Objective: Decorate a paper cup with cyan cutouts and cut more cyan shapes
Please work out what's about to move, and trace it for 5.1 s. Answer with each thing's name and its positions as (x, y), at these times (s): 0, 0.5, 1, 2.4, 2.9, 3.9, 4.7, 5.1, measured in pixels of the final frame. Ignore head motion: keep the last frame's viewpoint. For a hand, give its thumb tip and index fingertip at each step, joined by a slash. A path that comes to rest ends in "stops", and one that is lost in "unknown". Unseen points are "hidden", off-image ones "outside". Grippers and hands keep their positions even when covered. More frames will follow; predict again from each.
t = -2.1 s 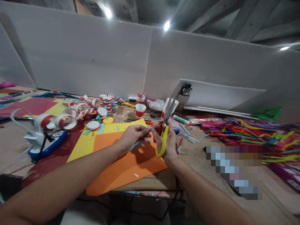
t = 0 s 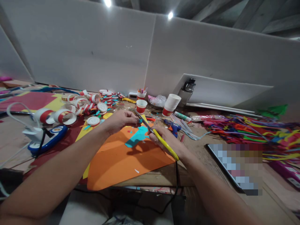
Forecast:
left hand: (141, 121)/(138, 123) (140, 121)/(137, 123) (140, 121)/(137, 124) (139, 122)/(137, 123) (140, 117)/(137, 119) (141, 115)/(140, 116) (142, 115)/(139, 117) (141, 116)/(138, 117)

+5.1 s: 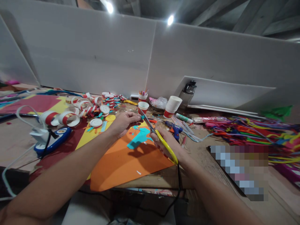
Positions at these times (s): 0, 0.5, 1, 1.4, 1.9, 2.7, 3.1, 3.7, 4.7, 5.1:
yellow-handled scissors: (157, 132) (156, 132) (156, 131) (156, 131) (164, 128) (166, 127) (166, 128) (168, 128) stops
small cyan paper cutout: (142, 117) (142, 118) (142, 118) (143, 116) (146, 122) (152, 134) (153, 134) (153, 132) (152, 127) (153, 131)
left hand: (143, 117)/(140, 119) (143, 117)/(139, 119) (143, 117)/(139, 119) (142, 116)/(142, 117) (148, 121)/(146, 124) (156, 132)/(152, 136) (156, 133)/(153, 136) (156, 133)/(152, 137) (152, 128)/(152, 131) (156, 131)/(152, 135)

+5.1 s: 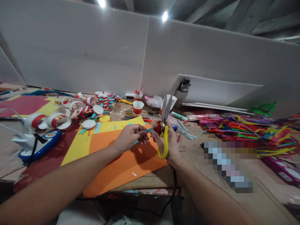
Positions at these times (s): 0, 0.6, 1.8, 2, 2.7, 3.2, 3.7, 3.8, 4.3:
yellow-handled scissors: (165, 127) (165, 125) (164, 128) (163, 128) (149, 136) (148, 138) (148, 138) (148, 138) (151, 133)
small cyan paper cutout: (148, 131) (147, 131) (146, 125) (145, 125) (126, 125) (125, 127) (124, 127) (124, 127) (130, 119)
left hand: (151, 131)/(147, 135) (146, 131)/(146, 135) (148, 127)/(146, 130) (147, 125)/(144, 128) (128, 127)/(123, 126) (127, 129)/(123, 127) (126, 130)/(122, 128) (126, 130)/(122, 128) (132, 120)/(127, 122)
right hand: (149, 130)/(157, 123) (151, 128)/(157, 121) (151, 127)/(157, 124) (150, 126)/(154, 123) (143, 142)/(144, 142) (145, 142)/(146, 145) (144, 144)/(146, 145) (144, 144)/(147, 146) (144, 138)/(147, 138)

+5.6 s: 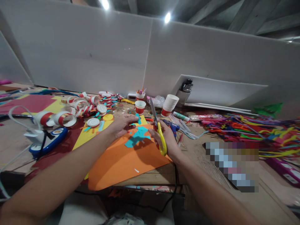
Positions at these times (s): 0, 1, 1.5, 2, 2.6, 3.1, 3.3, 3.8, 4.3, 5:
yellow-handled scissors: (158, 125) (154, 126) (151, 131) (150, 131) (151, 130) (151, 131) (153, 129) (156, 124) (155, 125) (153, 128)
small cyan paper cutout: (138, 117) (141, 119) (139, 119) (140, 118) (140, 118) (141, 118) (141, 119) (144, 126) (147, 134) (145, 131)
left hand: (140, 118)/(137, 120) (142, 119)/(139, 122) (141, 119)/(137, 122) (142, 119)/(138, 121) (142, 120)/(139, 121) (142, 119)/(138, 122) (142, 119)/(139, 124) (146, 131)/(145, 134) (147, 132)/(148, 133) (145, 134)/(144, 134)
right hand: (148, 129)/(151, 126) (147, 128)/(147, 127) (144, 135)/(148, 138) (145, 133)/(148, 138) (145, 134)/(149, 138) (144, 134)/(148, 138) (146, 131)/(148, 133) (147, 128)/(150, 120) (150, 134)/(149, 123) (146, 134)/(147, 125)

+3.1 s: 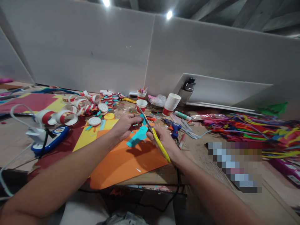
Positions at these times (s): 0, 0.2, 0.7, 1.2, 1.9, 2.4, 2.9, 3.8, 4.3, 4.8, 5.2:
yellow-handled scissors: (153, 131) (155, 129) (158, 123) (157, 124) (154, 127) (154, 128) (152, 128) (151, 129) (156, 127) (157, 134) (158, 134)
small cyan paper cutout: (142, 117) (142, 118) (145, 126) (148, 133) (146, 131) (143, 116) (143, 116) (142, 116) (140, 117) (140, 103) (143, 104)
left hand: (144, 118)/(140, 121) (144, 119)/(140, 123) (147, 131)/(146, 133) (148, 132)/(150, 133) (147, 134)/(146, 134) (144, 115)/(141, 115) (144, 117)/(141, 116) (143, 117)/(141, 116) (142, 115)/(138, 117) (142, 102)/(140, 102) (144, 102)/(143, 100)
right hand: (146, 133)/(150, 138) (148, 130)/(150, 132) (149, 128)/(152, 119) (151, 133)/(151, 122) (148, 133)/(149, 124) (145, 130)/(149, 132) (144, 132)/(148, 134) (144, 132)/(149, 135) (149, 127)/(151, 132) (154, 136)/(159, 132) (159, 136)/(161, 133)

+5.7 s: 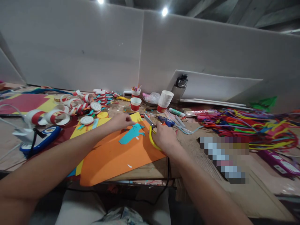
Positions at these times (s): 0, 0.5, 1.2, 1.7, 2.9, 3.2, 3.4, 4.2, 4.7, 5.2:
yellow-handled scissors: (152, 128) (149, 130) (148, 136) (148, 136) (148, 136) (148, 131) (148, 131) (149, 116) (134, 126) (136, 127)
larger cyan paper piece: (131, 134) (130, 133) (126, 133) (124, 132) (117, 111) (113, 108) (114, 108) (115, 107) (116, 108) (118, 110)
left hand: (135, 124)/(131, 125) (127, 138)/(126, 133) (125, 138)/(127, 129) (127, 134)/(124, 131) (122, 108)/(120, 110) (119, 106)/(112, 110) (120, 108)/(113, 110) (120, 108)/(112, 110) (121, 108)/(120, 108) (123, 111)/(123, 110)
right hand: (153, 131)/(155, 127) (152, 133)/(154, 128) (132, 136)/(131, 120) (139, 120)/(138, 116) (140, 121)/(141, 122) (150, 135)/(149, 126) (153, 135)/(150, 126) (148, 126)/(145, 113) (129, 130)/(133, 132) (129, 131)/(134, 133)

